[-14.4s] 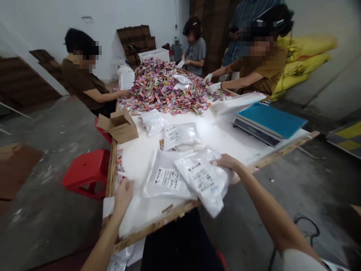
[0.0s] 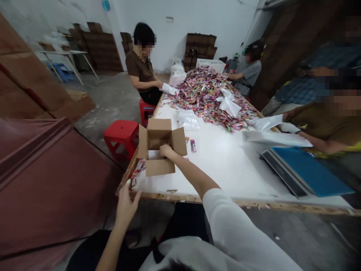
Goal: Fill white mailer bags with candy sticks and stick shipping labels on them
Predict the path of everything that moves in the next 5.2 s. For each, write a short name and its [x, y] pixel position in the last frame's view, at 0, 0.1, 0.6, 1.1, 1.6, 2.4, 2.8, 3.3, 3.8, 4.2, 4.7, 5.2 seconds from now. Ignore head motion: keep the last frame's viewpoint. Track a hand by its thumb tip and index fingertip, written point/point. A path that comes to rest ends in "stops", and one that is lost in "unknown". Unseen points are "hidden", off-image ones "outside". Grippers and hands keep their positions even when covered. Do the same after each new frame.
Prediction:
small open cardboard box: [161, 147] [167, 145] [210, 148] [205, 146] [205, 146] [205, 146] [205, 146] [205, 146] [205, 146] [205, 146] [205, 146] [214, 148]
stack of shipping labels: [155, 154] [161, 153] [207, 147] [160, 171] [157, 182] [159, 186] [170, 204] [149, 172] [153, 173] [151, 173] [149, 171] [147, 171]
rubber band: hidden hidden hidden hidden hidden [163, 182] [188, 154] [219, 181] [222, 193] stops
red candy sticks: [138, 169] [144, 167] [183, 164] [180, 163] stops
left hand: [137, 193]/[131, 185] [151, 179]/[144, 169] [189, 170]/[187, 161] [157, 161]/[159, 158] [159, 169]/[161, 168] [162, 178]/[166, 181] [169, 204]/[182, 204] [147, 174]/[151, 169] [154, 174]/[153, 170] [147, 170]/[147, 168] [151, 169]/[150, 166] [147, 169]/[147, 165]
right hand: [158, 156]/[160, 153] [165, 157]/[167, 154] [211, 148]/[212, 145] [164, 163]/[169, 165] [162, 184]/[157, 181] [163, 182]/[163, 180] [186, 155]/[186, 157] [221, 184]/[219, 184] [166, 177]/[169, 172] [157, 169]/[160, 170] [150, 173]/[153, 167] [223, 165]/[219, 159]

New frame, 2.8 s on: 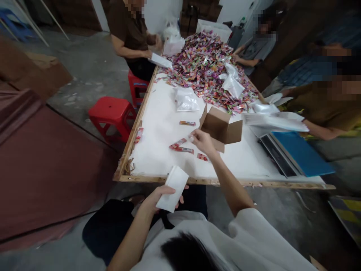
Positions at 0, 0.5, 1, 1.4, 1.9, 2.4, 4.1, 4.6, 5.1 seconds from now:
small open cardboard box: [218, 129] [218, 129] [218, 129] [218, 129] [218, 129] [217, 132] [140, 149] stops
stack of shipping labels: [173, 188] [147, 157] [151, 157] [150, 157] [147, 155] [145, 155] [145, 142] [144, 141] [142, 139]
rubber band: [192, 138] [218, 164] [221, 176] stops
left hand: [172, 189]/[184, 187] [145, 159]/[149, 153] [153, 159]/[151, 154] [144, 154]/[144, 152] [149, 153]/[147, 150] [145, 153]/[145, 150] [140, 139]/[140, 131] [142, 138]/[138, 128] [137, 136]/[131, 133]
right hand: [189, 139]/[189, 142] [220, 167]/[218, 167] [166, 161]/[168, 156] [155, 153]/[159, 154] [148, 157]/[151, 151] [224, 150]/[220, 144] [147, 145]/[142, 139] [147, 147]/[145, 139] [144, 148]/[146, 136]

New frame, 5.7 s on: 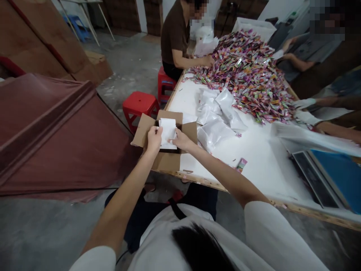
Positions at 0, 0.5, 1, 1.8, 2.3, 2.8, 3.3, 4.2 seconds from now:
stack of shipping labels: [168, 133] [166, 132] [168, 135] [188, 105] [175, 155] [172, 152] [167, 167] [160, 160]
smaller batch of shipping labels: hidden hidden hidden [160, 129] [163, 134] [166, 139] [168, 144] [168, 144]
left hand: [162, 127]/[159, 130] [162, 124]/[159, 129] [162, 123]/[164, 129] [160, 127]/[170, 124] unknown

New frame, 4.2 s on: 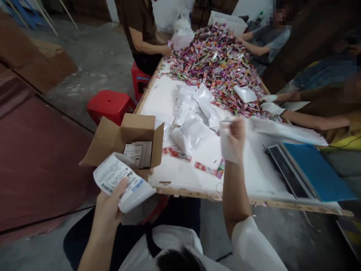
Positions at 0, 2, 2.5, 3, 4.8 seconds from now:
stack of shipping labels: [123, 181] [139, 189] [133, 183] [128, 177] hidden
filled white mailer bag: [187, 113] [187, 113] [186, 116] [189, 114] [182, 176]
single shipping label: [230, 140] [189, 168] [189, 168] [189, 168] hidden
single shipping label: hidden [145, 196] [185, 117] [188, 119] [169, 173]
left hand: [128, 179]/[125, 175] [139, 182]/[133, 195] unknown
right hand: [214, 123]/[212, 120] [167, 204]/[163, 206] [184, 109]/[192, 103] [194, 121]/[190, 114] [225, 113]/[234, 113]

